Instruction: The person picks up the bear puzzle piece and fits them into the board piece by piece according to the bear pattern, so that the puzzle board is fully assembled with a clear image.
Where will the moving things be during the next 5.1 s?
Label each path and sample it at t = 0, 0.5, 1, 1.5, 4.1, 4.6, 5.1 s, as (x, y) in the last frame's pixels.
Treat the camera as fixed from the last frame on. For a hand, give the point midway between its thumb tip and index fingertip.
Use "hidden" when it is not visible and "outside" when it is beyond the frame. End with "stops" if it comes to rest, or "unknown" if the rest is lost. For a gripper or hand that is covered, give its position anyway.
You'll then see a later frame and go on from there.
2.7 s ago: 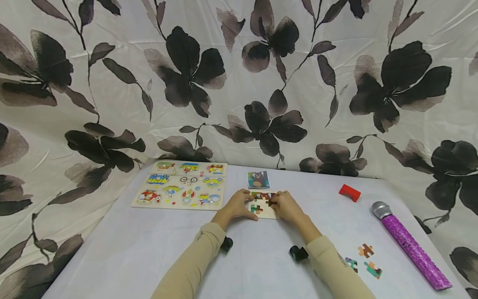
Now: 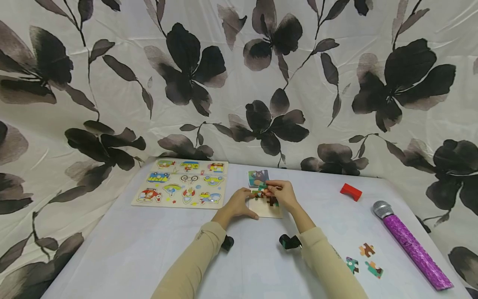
green and brown jigsaw piece: (262, 189) (261, 191) (256, 200) stops
orange and brown jigsaw piece: (367, 249) (367, 249) (367, 249) (367, 249) hidden (350, 230) (302, 184)
right hand: (260, 184) (259, 188) (249, 201) (248, 203) unknown

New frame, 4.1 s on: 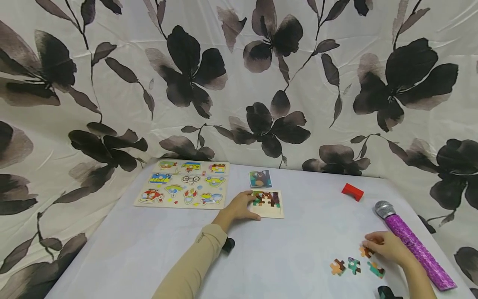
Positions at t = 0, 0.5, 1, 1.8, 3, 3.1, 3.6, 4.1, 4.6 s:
orange and brown jigsaw piece: hidden (351, 230) (303, 184) (275, 190) (265, 202) stops

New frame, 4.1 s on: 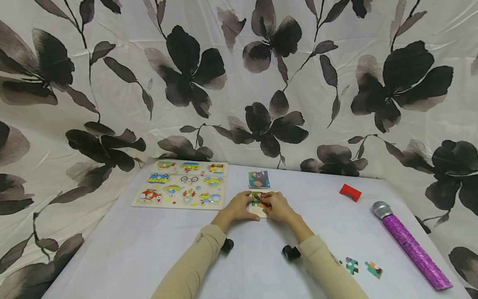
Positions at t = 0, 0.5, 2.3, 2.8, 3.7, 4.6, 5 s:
teal and purple jigsaw piece: (352, 265) (352, 265) (353, 265) (352, 262) (299, 185) (283, 192) (278, 205)
right hand: (255, 204) (255, 203) (346, 252) (346, 259) (293, 183) (276, 189) (268, 200)

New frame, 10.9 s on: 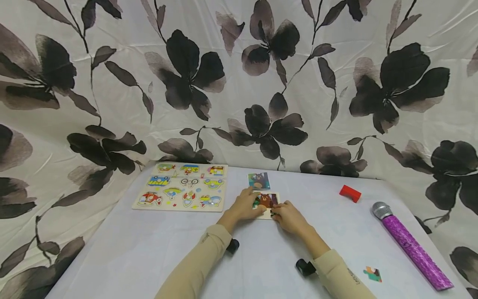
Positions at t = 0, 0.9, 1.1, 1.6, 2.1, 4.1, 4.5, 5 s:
green and peach jigsaw piece: (373, 273) (373, 273) (373, 273) (373, 273) (373, 273) (365, 265) (301, 208) (267, 194)
left hand: (256, 201) (266, 209) (266, 210) (266, 210) (266, 209) (262, 204) (251, 208) (250, 207)
right hand: (265, 212) (266, 212) (267, 213) (265, 211) (266, 211) (346, 257) (292, 203) (262, 192)

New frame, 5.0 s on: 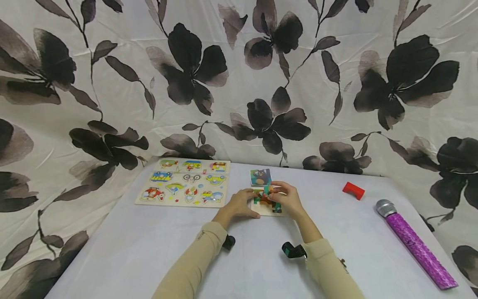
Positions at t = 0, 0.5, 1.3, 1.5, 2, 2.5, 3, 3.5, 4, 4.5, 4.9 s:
green and peach jigsaw piece: (269, 190) (267, 189) (259, 206) stops
right hand: (264, 188) (260, 188) (251, 207) (252, 207) (252, 207) (251, 208) (251, 208) (250, 208) (250, 208) (256, 211) (257, 216)

